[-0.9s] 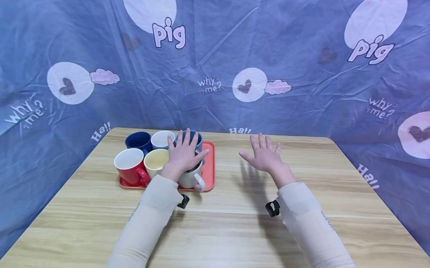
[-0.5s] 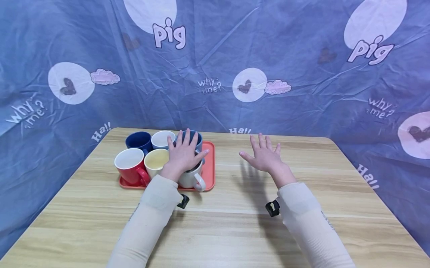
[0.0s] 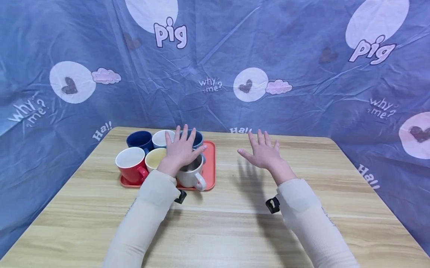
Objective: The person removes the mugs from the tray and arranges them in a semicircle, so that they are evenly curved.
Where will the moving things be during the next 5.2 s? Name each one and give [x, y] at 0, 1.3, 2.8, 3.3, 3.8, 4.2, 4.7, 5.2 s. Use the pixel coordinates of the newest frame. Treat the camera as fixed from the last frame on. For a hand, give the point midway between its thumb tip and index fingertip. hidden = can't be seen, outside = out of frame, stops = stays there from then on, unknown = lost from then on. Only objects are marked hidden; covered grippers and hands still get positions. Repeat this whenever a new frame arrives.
gray mug: [191, 173] [191, 173] [191, 173] [191, 173] [184, 166] stops
right hand: [249, 141] [216, 154] [198, 181] stops

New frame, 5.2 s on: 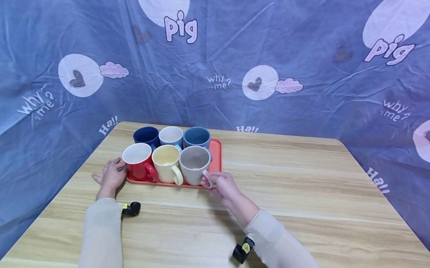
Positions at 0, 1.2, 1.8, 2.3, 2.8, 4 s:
gray mug: [195, 165] [207, 165] [237, 154] [260, 153] [267, 147] [276, 143]
right hand: [208, 177] [225, 177] [256, 167] [276, 165] [284, 159] [291, 150]

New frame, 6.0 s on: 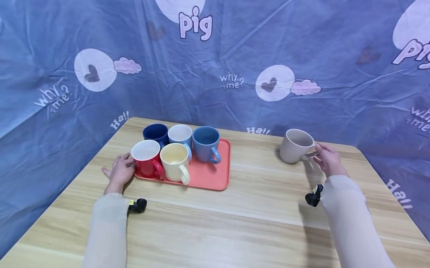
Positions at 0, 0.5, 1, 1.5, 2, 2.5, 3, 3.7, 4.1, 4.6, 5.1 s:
right hand: [321, 144] [322, 144] [331, 142] [328, 133] [293, 124] [253, 139] [226, 150] [217, 153] [215, 153] [216, 153] [218, 155]

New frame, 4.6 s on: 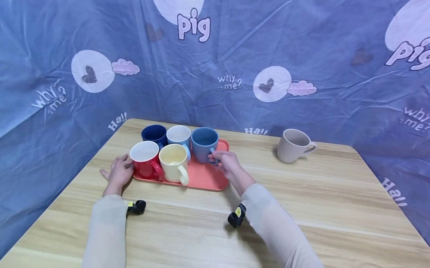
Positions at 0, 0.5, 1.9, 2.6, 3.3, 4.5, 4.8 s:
teal blue mug: [205, 145] [204, 147] [254, 155] [293, 164] [320, 166] [322, 162] [322, 160]
right hand: [215, 153] [218, 155] [274, 166] [317, 180] [341, 181] [343, 174] [341, 173]

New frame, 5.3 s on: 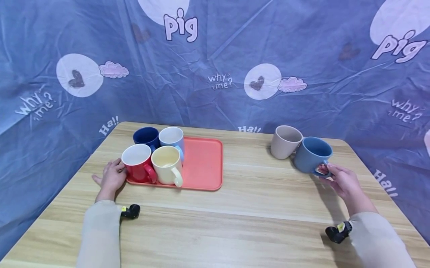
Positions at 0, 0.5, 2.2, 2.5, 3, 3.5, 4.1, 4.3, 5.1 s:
right hand: [332, 166] [333, 162] [346, 149] [331, 137] [291, 129] [235, 145] [194, 166] [185, 171] [174, 176]

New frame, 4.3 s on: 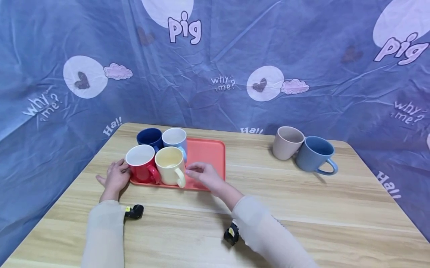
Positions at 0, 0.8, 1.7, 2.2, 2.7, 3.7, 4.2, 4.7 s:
pale yellow mug: [170, 165] [170, 165] [171, 165] [175, 167] [187, 168] [233, 162] [260, 164] [282, 171]
right hand: [188, 172] [177, 176] [179, 178] [185, 179] [200, 180] [251, 175] [279, 178] [302, 186]

